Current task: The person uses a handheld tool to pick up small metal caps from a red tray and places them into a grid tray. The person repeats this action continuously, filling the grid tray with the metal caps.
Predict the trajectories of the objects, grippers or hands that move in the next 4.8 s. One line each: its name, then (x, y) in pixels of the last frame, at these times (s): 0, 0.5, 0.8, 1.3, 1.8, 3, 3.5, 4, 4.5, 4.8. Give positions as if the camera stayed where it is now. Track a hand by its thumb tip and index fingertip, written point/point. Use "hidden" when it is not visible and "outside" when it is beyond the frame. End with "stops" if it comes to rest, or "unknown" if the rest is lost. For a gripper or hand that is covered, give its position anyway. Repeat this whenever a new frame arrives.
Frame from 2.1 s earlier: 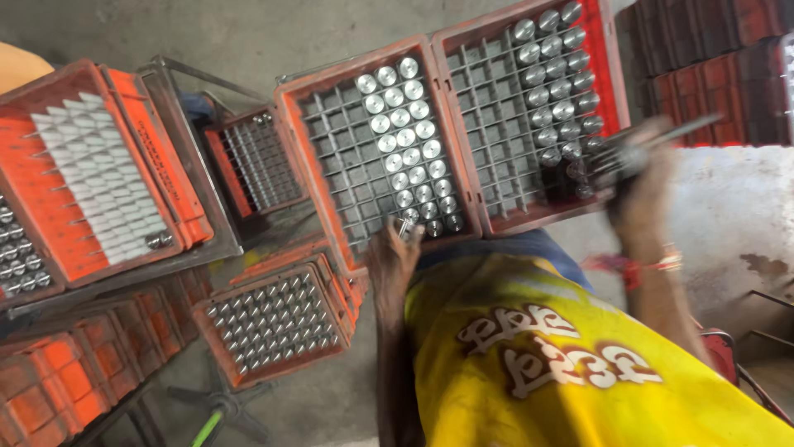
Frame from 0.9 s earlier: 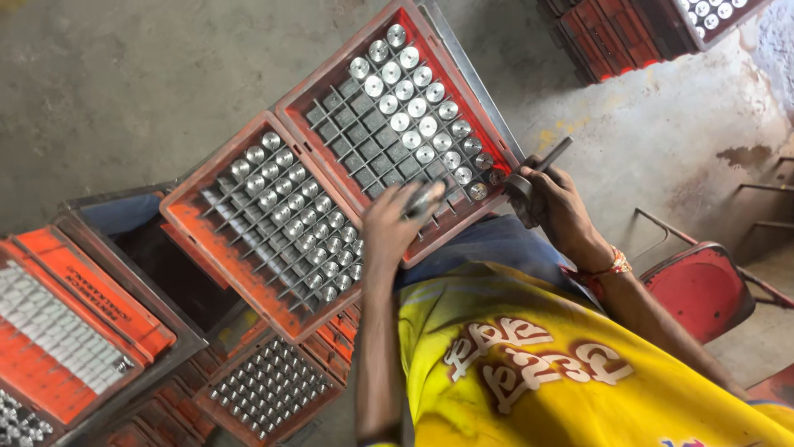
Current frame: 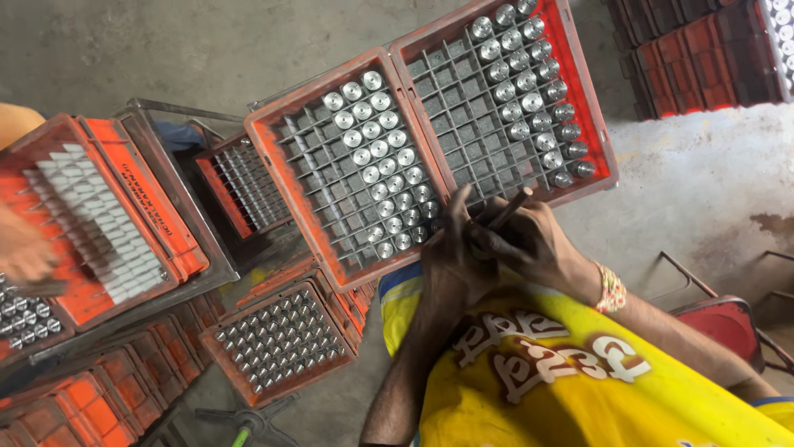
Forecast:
metal pin tool with rod handle: (491, 228) (664, 125) (623, 155) (659, 159) (606, 159) (664, 131) (640, 172) (626, 160) (501, 208) (490, 214)
shiny metal cap: (471, 243) (362, 224) (370, 219) stops
shiny metal cap: (520, 130) (520, 130) (520, 130) (516, 132) (514, 209) (356, 207) (364, 198) stops
shiny metal cap: (511, 112) (511, 112) (511, 112) (511, 112) (511, 112) (511, 112) (515, 110) (474, 197) (472, 228) (469, 232)
left hand: (492, 238)/(460, 189) (374, 230)/(348, 211) (379, 216)/(366, 211) (509, 139)/(515, 120) (533, 203)/(520, 201) (364, 207)/(347, 200) (514, 138)/(511, 97) (490, 191)/(483, 174) (486, 213)/(471, 222) (491, 226)/(477, 219)
right hand: (480, 235)/(479, 227) (675, 113)/(663, 122) (643, 134)/(625, 142) (664, 147)/(644, 162) (608, 147)/(590, 163) (683, 116)/(669, 124) (646, 157)/(632, 167) (632, 144)/(615, 156) (492, 211)/(492, 212) (484, 203)/(486, 216)

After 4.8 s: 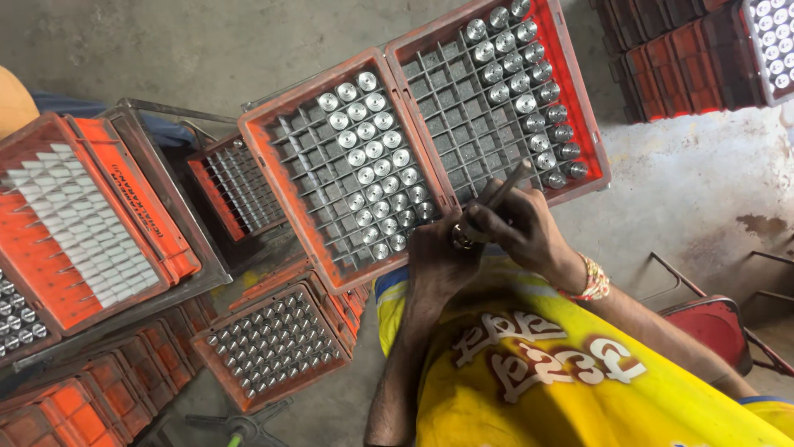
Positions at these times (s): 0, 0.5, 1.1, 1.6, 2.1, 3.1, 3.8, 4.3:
metal pin tool with rod handle: (484, 216) (472, 226) (603, 130) (617, 163) (664, 166) (505, 207) (434, 243) (586, 163)
shiny metal cap: (463, 235) (460, 242) (376, 208) (380, 187) (370, 185) (349, 182) stops
shiny metal cap: (499, 93) (499, 93) (499, 93) (499, 93) (494, 95) (473, 250) (436, 256) (398, 220)
left hand: (484, 228)/(470, 221) (485, 243)/(476, 236) (387, 203)/(369, 202) (394, 181)/(388, 175) (491, 112)/(496, 82) (502, 251)/(486, 244) (461, 271)/(459, 268) (413, 215)/(397, 220)
right hand: (477, 206)/(479, 218) (461, 225)/(467, 227) (616, 120)/(591, 121) (641, 148)/(623, 153) (677, 155)/(663, 161) (500, 216)/(491, 216) (425, 248)/(436, 248) (600, 155)/(580, 155)

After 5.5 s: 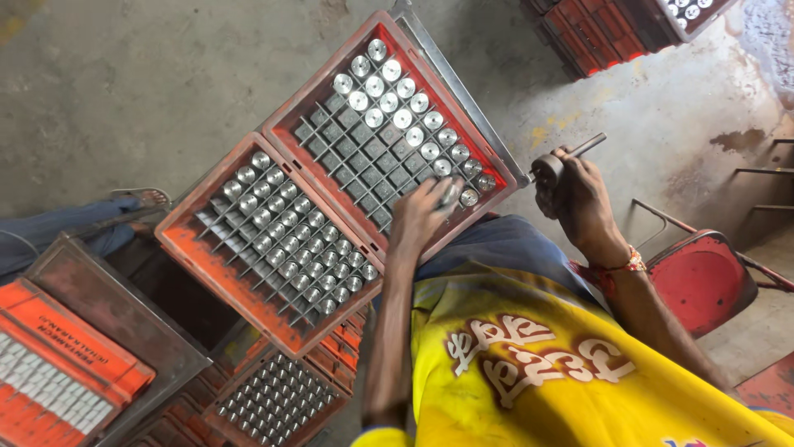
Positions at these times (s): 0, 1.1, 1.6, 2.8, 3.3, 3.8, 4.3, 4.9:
metal pin tool with rod handle: (553, 166) (436, 197) (525, 172) (547, 173) (368, 251) (325, 287) (601, 128) (593, 177)
shiny metal cap: (449, 194) (309, 282) (233, 237) hidden (247, 229) stops
shiny metal cap: (373, 117) (373, 117) (373, 117) (357, 137) (344, 298) (307, 304) (280, 227) (256, 206)
left hand: (449, 206)/(446, 184) (325, 271)/(311, 268) (253, 230)/(230, 228) (363, 143)/(350, 132) (369, 276)/(357, 276) (340, 290)/(303, 274) (298, 224)/(258, 213) (268, 205)/(260, 199)
right hand: (566, 154)/(551, 162) (440, 186)/(432, 191) (545, 154)/(525, 169) (554, 159)/(539, 168) (363, 252)/(369, 257) (315, 282)/(330, 281) (589, 127)/(567, 137) (612, 164)/(594, 184)

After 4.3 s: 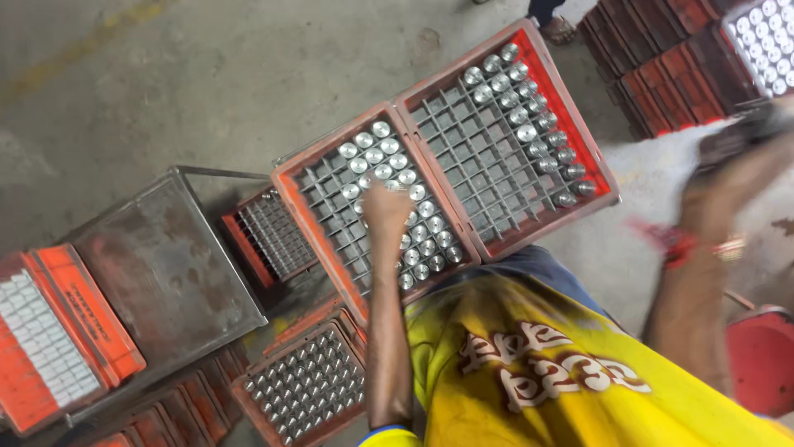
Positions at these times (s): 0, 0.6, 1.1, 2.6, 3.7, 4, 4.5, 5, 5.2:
metal pin tool with rod handle: (744, 130) (704, 195) (688, 155) (543, 209) (593, 128) (651, 115) (639, 196) (650, 178) (624, 174)
shiny metal cap: (392, 190) (369, 170) (347, 174) stops
shiny metal cap: hidden hidden (578, 192) (500, 259) (399, 282) (390, 292) stops
shiny metal cap: (550, 160) (550, 160) (550, 160) (550, 160) (550, 160) (550, 160) (550, 160) (550, 170) (527, 199)
left hand: (413, 188)/(376, 173) (384, 169)/(379, 162) (562, 197)/(570, 191) (525, 251)/(509, 261) (413, 276)/(391, 275) (398, 295)/(377, 288) (544, 191)/(541, 158) (544, 186)/(546, 166) (545, 218)/(527, 199)
right hand: (731, 128)/(703, 139) (725, 186)/(705, 201) (702, 142)/(688, 148) (538, 208)/(533, 213) (605, 119)/(584, 129) (674, 103)/(644, 121) (646, 186)/(628, 195) (657, 164)/(638, 181) (634, 163)/(619, 179)

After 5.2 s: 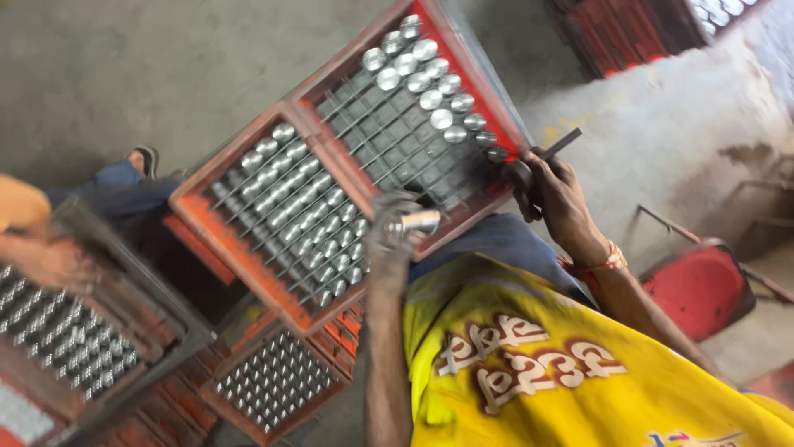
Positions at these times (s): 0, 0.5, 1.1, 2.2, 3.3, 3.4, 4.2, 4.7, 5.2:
metal pin tool with rod handle: (526, 170) (388, 264) (547, 98) (574, 169) (505, 135) (560, 92) (572, 179) (484, 196) (389, 278)
shiny metal cap: (416, 222) (396, 273) (310, 295) hidden hidden hidden (311, 283) stops
shiny metal cap: (455, 134) (455, 134) (455, 134) (412, 188) (319, 277) (298, 279) (300, 271) stops
shiny metal cap: (442, 119) (442, 119) (442, 119) (442, 119) (442, 119) (442, 119) (440, 115) (410, 266) (382, 293)
left hand: (440, 235)/(422, 215) (423, 267)/(409, 262) (323, 289)/(297, 286) (417, 195)/(407, 182) (328, 268)/(310, 272) (308, 274)/(281, 277) (442, 117)/(441, 104) (445, 245)/(432, 247) (416, 272)/(415, 262)
right hand: (534, 158)/(522, 175) (379, 267)/(391, 266) (580, 85)/(552, 100) (587, 154)/(568, 166) (519, 122)/(501, 135) (591, 73)/(567, 90) (580, 167)/(570, 173) (483, 189)/(475, 191) (381, 291)/(393, 281)

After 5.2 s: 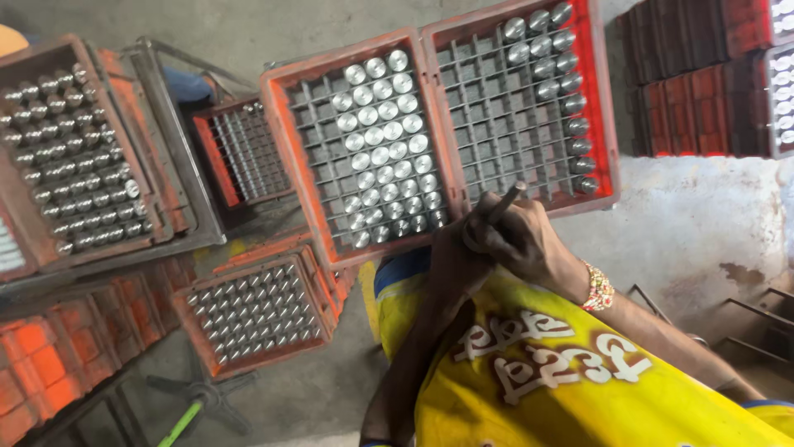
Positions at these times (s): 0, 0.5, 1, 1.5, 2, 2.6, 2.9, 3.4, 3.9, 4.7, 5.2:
metal pin tool with rod handle: (486, 223) (661, 133) (641, 215) (654, 212) (485, 229) (595, 167) (635, 189) (688, 218) (685, 222) (472, 223) (677, 124)
shiny metal cap: (473, 236) (342, 197) (343, 193) (344, 188) (344, 183) (344, 183) (344, 183) (344, 183) (344, 183) (344, 183) hidden
shiny metal cap: (546, 91) (546, 91) (546, 91) (461, 169) (469, 244) (444, 206) (335, 171) hidden hidden (333, 163) hidden
shiny metal cap: (543, 68) (543, 68) (543, 68) (543, 68) (543, 68) (543, 68) (543, 68) (543, 68) (534, 91) (461, 237) (346, 173)
left hand: (499, 234)/(499, 225) (343, 200)/(324, 179) (531, 116)/(532, 82) (477, 169)/(478, 172) (496, 260)/(491, 252) (458, 225)/(447, 210) (345, 186)/(320, 172) (521, 107)/(513, 66) (530, 104)/(527, 76) (490, 245)/(493, 230) (363, 172)/(351, 169)
right hand: (477, 231)/(484, 230) (693, 117)/(666, 133) (656, 207)/(641, 210) (672, 206)/(650, 207) (476, 229)/(481, 228) (610, 162)/(593, 172) outside/(769, 174) (706, 212)/(688, 213) (703, 217)/(686, 217) (462, 223)/(468, 223) (703, 122)/(666, 132)

